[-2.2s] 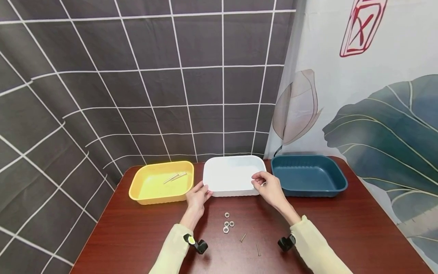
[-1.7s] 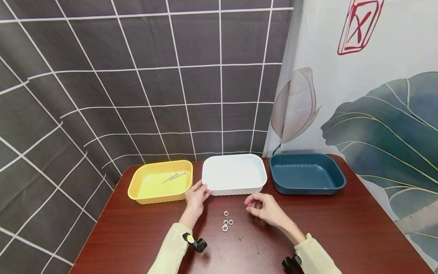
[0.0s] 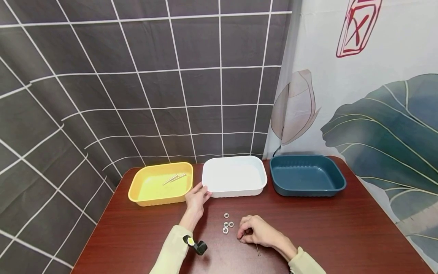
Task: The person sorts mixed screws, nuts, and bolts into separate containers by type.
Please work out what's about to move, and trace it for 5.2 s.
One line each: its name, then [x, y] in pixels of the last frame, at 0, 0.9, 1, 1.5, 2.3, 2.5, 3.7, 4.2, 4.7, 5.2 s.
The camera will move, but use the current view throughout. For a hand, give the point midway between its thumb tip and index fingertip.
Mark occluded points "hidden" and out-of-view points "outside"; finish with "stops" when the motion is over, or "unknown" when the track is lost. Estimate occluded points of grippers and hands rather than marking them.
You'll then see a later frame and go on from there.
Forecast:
small silver screw: [240, 239] [242, 223] [244, 218] [247, 189] [244, 180] [243, 179] [240, 183] stops
right hand: [243, 242] [246, 224] [248, 219] [250, 192] [248, 181] [248, 180] [255, 200] [257, 221] [257, 239] [257, 248]

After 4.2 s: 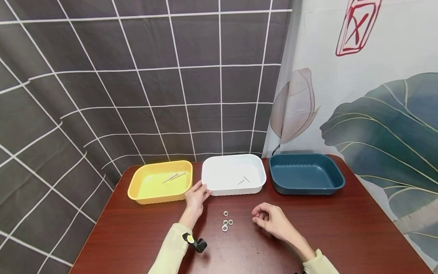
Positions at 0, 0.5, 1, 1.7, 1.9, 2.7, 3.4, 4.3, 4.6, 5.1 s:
small silver screw: [257, 247] [257, 247] [256, 245] [256, 243] [256, 241] [255, 188] [247, 175] [243, 171] [241, 184] [241, 184]
right hand: [257, 219] [256, 237] [256, 246] [263, 248] [263, 246] [259, 192] [251, 176] [247, 172] [251, 170] [274, 167]

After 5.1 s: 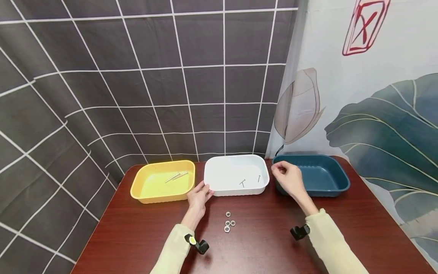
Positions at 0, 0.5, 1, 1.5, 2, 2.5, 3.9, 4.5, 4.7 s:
silver hex nut: [227, 229] [227, 229] [227, 229] [227, 229] [227, 229] [226, 228] [225, 226] [244, 199] [252, 190]
left hand: [211, 184] [207, 190] [213, 209] [222, 220] [228, 225] [231, 226] [230, 226] [248, 199] [256, 192]
right hand: [277, 168] [347, 172] [356, 186] [351, 185] stops

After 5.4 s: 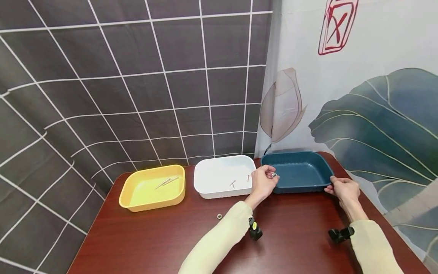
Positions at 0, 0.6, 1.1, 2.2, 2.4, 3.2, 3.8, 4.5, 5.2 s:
silver hex nut: [274, 175] [298, 176] stops
left hand: [280, 175] [283, 171] [264, 180] [220, 214] [218, 218] [221, 223] [224, 224] stops

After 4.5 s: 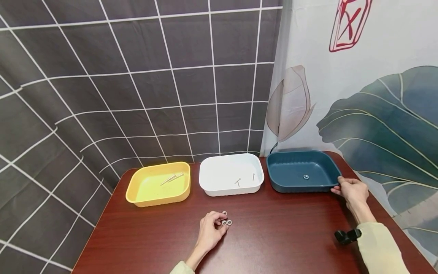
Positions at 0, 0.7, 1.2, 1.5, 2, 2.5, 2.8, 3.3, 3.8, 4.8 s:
silver hex nut: [224, 222] [224, 220] [247, 196] [260, 184] [280, 175] [287, 174] [282, 174] [273, 174] stops
left hand: [230, 224] [230, 222] [254, 197] [268, 183] [288, 175] [294, 175] [293, 172] [274, 175] [250, 187] [225, 206]

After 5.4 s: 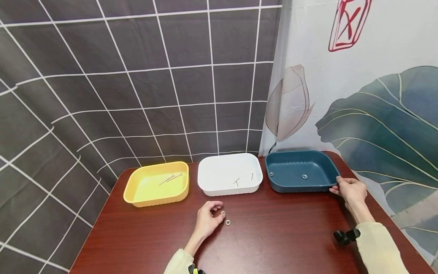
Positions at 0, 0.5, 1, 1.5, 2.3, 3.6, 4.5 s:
silver hex nut: [223, 213] [223, 213] [222, 213] [226, 206] [264, 179] hidden [284, 165]
left hand: [226, 211] [227, 214] [226, 216] [231, 207] [270, 180] [286, 175] [237, 195]

